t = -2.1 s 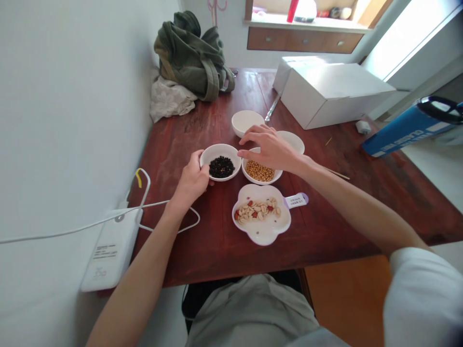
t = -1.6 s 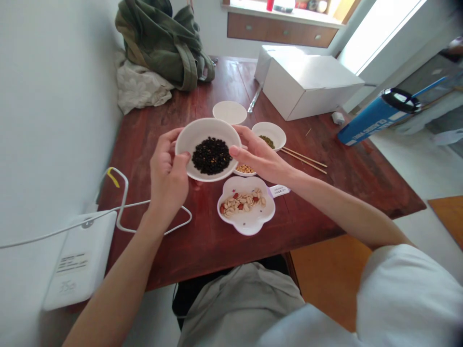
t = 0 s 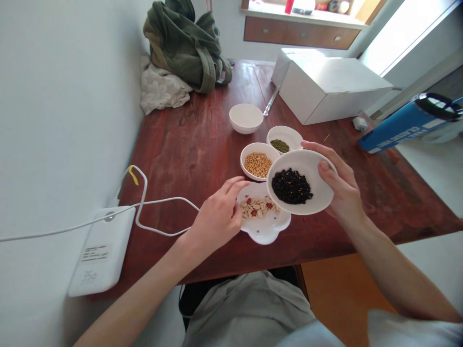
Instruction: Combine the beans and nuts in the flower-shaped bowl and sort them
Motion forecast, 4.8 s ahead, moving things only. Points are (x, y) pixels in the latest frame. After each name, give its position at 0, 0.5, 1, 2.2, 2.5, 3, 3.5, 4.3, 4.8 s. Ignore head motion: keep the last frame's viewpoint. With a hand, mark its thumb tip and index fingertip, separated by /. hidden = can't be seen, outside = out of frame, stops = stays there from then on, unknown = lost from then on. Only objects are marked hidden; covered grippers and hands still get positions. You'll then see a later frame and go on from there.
white round bowl: (301, 182) (325, 211) (318, 229) (273, 247) (276, 246) (289, 234) (210, 167) (204, 159) (204, 159)
flower-shaped bowl with handle: (263, 213) (266, 234) (270, 242) (264, 242) (264, 243) (264, 244) (264, 243) (269, 231) (272, 237)
left hand: (235, 203)/(251, 185) (237, 243)/(247, 224) (247, 261)/(249, 258) (267, 267)/(243, 244) (268, 268)/(243, 245) (267, 266)/(245, 242) (237, 257)/(243, 231) (262, 251)/(268, 220) (260, 259)/(254, 212)
right hand: (315, 162)/(302, 149) (337, 187)/(323, 179) (333, 207)/(313, 194) (281, 250)/(266, 221) (288, 255)/(273, 225) (303, 236)/(291, 206) (204, 145)/(197, 151) (250, 124)/(244, 126) (287, 134)/(285, 140)

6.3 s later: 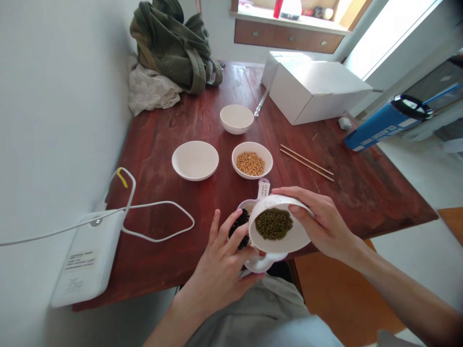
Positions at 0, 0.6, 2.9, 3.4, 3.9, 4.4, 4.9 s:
white round bowl: (281, 225) (267, 240) (281, 261) (306, 166) (300, 167) (299, 162) (302, 160)
left hand: (256, 268)/(263, 250) (221, 256)/(228, 251) (227, 236)/(235, 216) (285, 283)/(285, 253) (279, 266)/(282, 247) (272, 263)/(274, 253) (267, 267)/(271, 253)
right hand: (287, 206)/(273, 195) (276, 233)/(261, 214) (290, 255)/(284, 251) (313, 149)/(311, 152) (302, 154)/(296, 158) (301, 150)/(293, 148) (249, 153)/(260, 156)

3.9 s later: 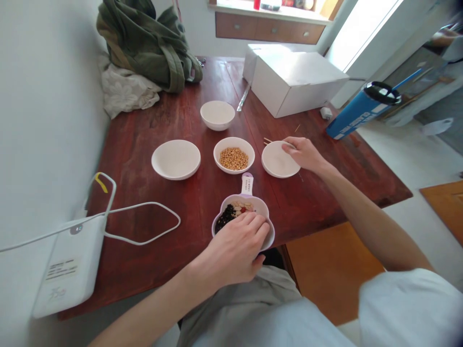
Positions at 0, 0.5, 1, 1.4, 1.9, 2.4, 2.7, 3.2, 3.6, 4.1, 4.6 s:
white round bowl: (234, 155) (234, 155) (234, 155) (236, 154) (263, 172) (281, 188) (283, 194) (284, 193) (282, 193) (280, 195) (277, 199)
left hand: (264, 255)/(267, 236) (257, 253)/(260, 243) (254, 257)/(257, 243) (267, 242)/(261, 239) (264, 230)/(258, 230) (258, 227)/(257, 224) (258, 228)/(255, 229) (240, 212)/(243, 216) (257, 233)/(265, 225) (262, 235)/(257, 237) (261, 235)/(252, 241)
right hand: (283, 146)/(279, 150) (284, 142)/(276, 141) (233, 149)/(244, 151) (231, 140)/(251, 145) (252, 147)/(262, 157) (280, 162)/(267, 165) (288, 167)/(274, 168) (292, 169)/(277, 168) (291, 170)/(277, 168) (287, 174)/(274, 169) (285, 178)/(273, 172)

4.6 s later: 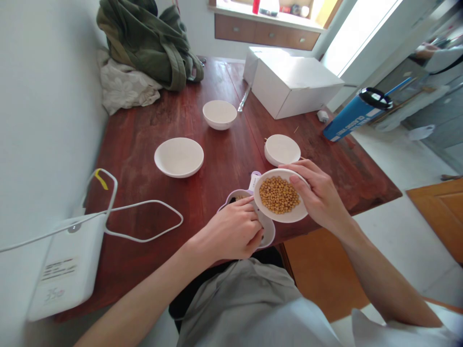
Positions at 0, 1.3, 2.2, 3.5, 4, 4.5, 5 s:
white round bowl: (282, 196) (276, 198) (276, 198) (274, 195) (273, 195) (272, 195) (269, 194)
right hand: (289, 176)/(277, 170) (279, 183)/(270, 172) (280, 184)/(273, 171) (276, 186)/(271, 172) (274, 189)/(269, 172) (272, 191)/(267, 173) (269, 192)/(262, 176)

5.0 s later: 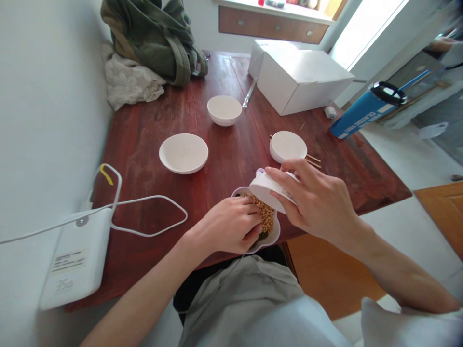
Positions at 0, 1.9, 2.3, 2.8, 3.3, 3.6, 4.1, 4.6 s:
white round bowl: (275, 192) (280, 200) (278, 202) (276, 207) (287, 186) (277, 125) (255, 128) (257, 124)
left hand: (263, 226)/(256, 230) (251, 209)/(248, 208) (249, 205)/(272, 179) (253, 210)/(281, 200) (258, 205)/(262, 169) (270, 220)/(268, 181) (246, 197)/(251, 174) (265, 252)/(254, 197)
right hand: (275, 190)/(268, 173) (283, 207)/(274, 193) (286, 202)/(278, 208) (282, 217)/(279, 223) (306, 186)/(304, 166) (284, 108)/(276, 108) (253, 120)/(254, 123) (275, 115)/(269, 107)

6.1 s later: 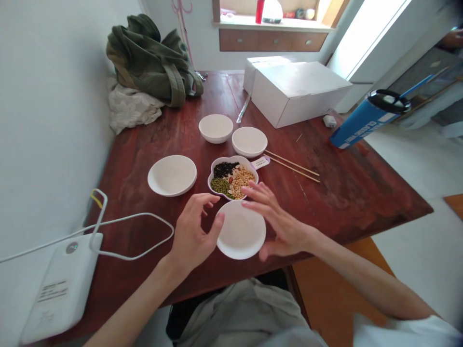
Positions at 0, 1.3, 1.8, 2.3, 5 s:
flower-shaped bowl with handle: (233, 178) (231, 178) (222, 178) (221, 178) (206, 189)
pair of wooden chopsticks: (292, 166) (292, 166) (292, 166) (292, 166) (301, 173)
left hand: (220, 212)/(220, 200) (227, 210)/(233, 205) (226, 207)/(230, 210) (194, 191)/(209, 185) (180, 190)/(190, 187)
right hand: (253, 246)/(244, 202) (254, 162)/(262, 169) (253, 157)/(264, 170) (255, 152)/(264, 165) (313, 162)/(313, 168)

